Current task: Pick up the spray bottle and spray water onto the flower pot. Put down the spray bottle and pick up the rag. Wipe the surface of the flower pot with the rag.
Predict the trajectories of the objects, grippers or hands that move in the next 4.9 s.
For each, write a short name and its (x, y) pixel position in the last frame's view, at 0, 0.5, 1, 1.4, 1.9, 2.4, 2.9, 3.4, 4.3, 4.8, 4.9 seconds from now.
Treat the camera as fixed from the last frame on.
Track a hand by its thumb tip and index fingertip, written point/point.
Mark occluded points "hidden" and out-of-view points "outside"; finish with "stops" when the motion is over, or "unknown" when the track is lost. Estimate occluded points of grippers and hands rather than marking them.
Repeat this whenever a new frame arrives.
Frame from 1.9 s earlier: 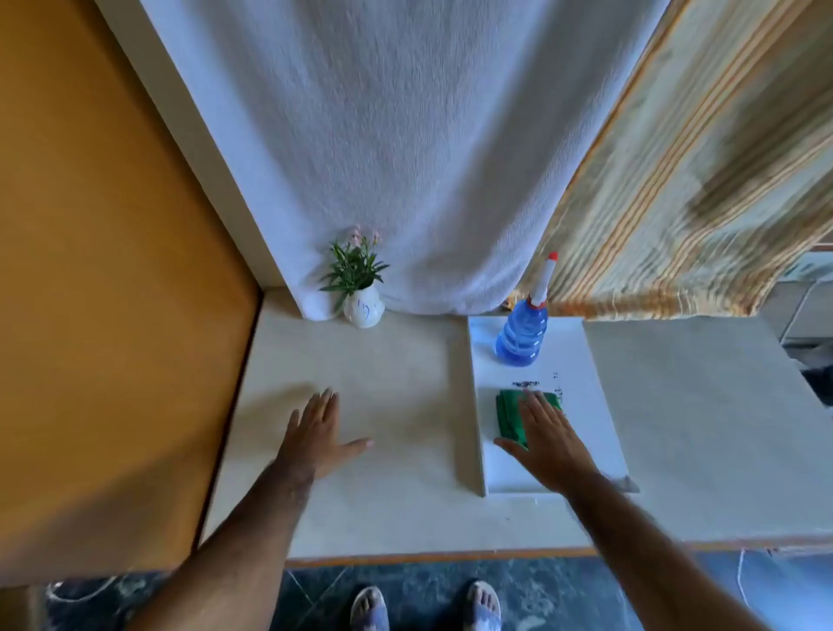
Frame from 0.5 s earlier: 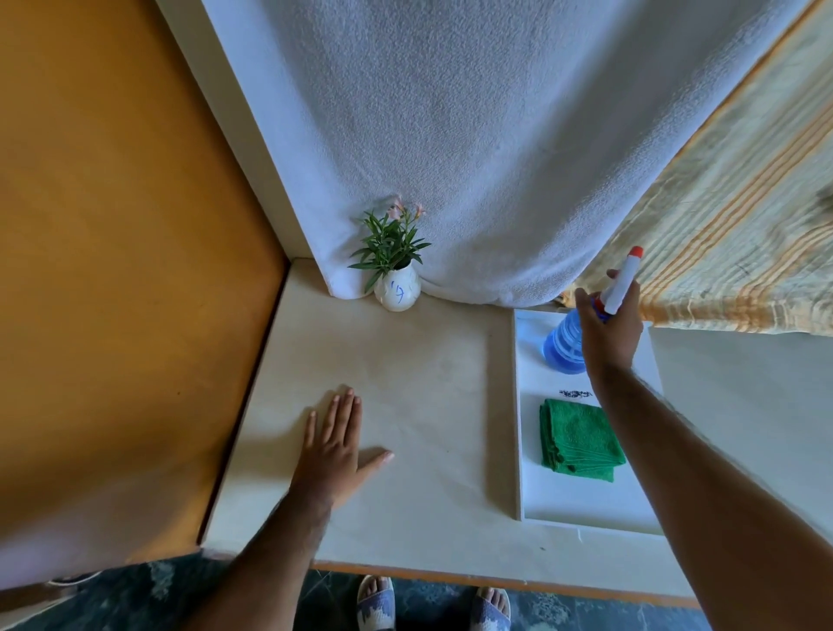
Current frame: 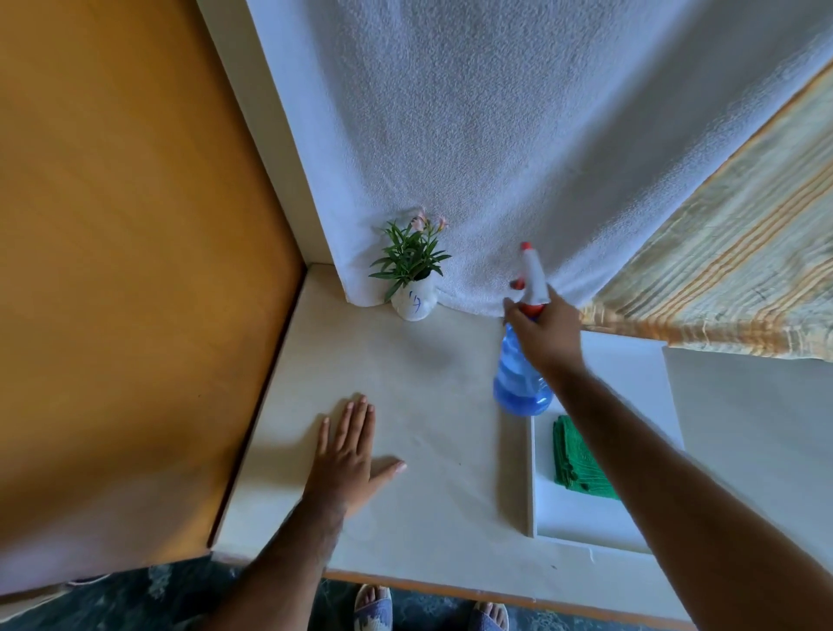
blue spray bottle: (523, 360) (471, 401) (468, 400) (468, 400) (520, 339) (589, 343) (585, 348) (596, 344) stops
folded green rag: (581, 462) (581, 462) (581, 462) (581, 462) (581, 462) (581, 462) (581, 462) (581, 462) (530, 406) (406, 317) (402, 313)
right hand: (507, 303)/(514, 290) (426, 350)/(442, 352) (428, 341)/(441, 349) (432, 344)/(441, 348) (528, 288)/(536, 270) (606, 282)/(630, 281) (580, 301)/(614, 292) (553, 468)/(606, 402) (554, 426)/(534, 379) (423, 333)/(403, 302) (419, 326)/(398, 300)

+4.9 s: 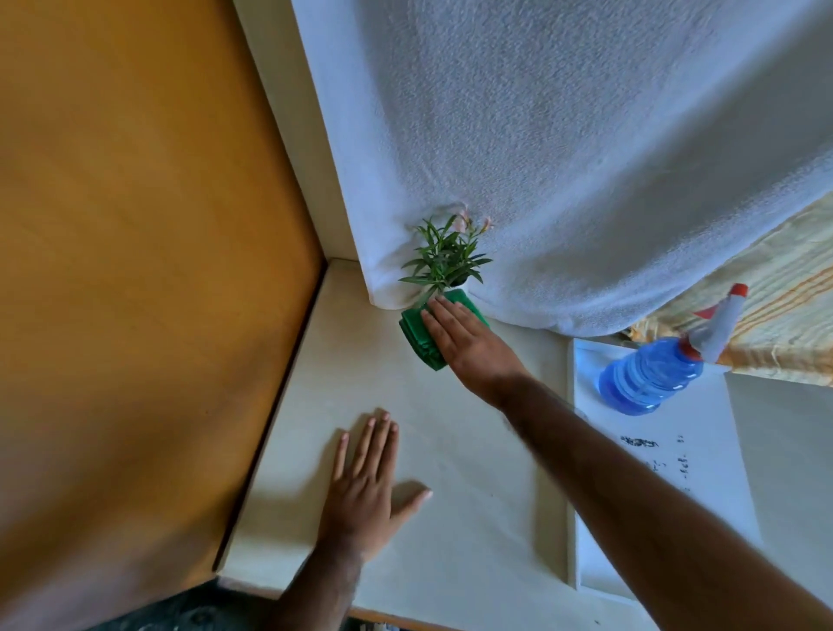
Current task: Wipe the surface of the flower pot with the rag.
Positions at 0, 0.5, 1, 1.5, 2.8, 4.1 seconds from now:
folded green rag: (440, 328) (437, 338) (430, 327) (438, 327) (435, 332) (428, 350)
right hand: (453, 339)/(432, 308) (456, 345)/(428, 326) (463, 337)/(421, 317) (467, 340)/(430, 316) (466, 344)/(435, 316) (458, 360)/(422, 336)

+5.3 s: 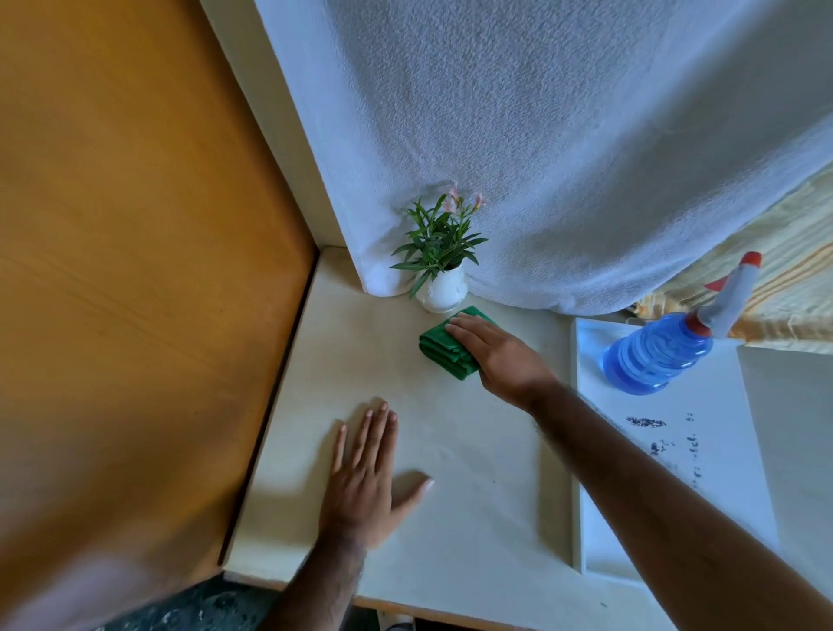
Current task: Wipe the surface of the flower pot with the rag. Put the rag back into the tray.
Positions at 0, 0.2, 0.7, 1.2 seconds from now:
folded green rag: (457, 342) (488, 362) (653, 451) (652, 476)
right hand: (486, 355)/(454, 325) (518, 377)/(485, 340) (679, 490)/(662, 434) (608, 512)/(648, 454)

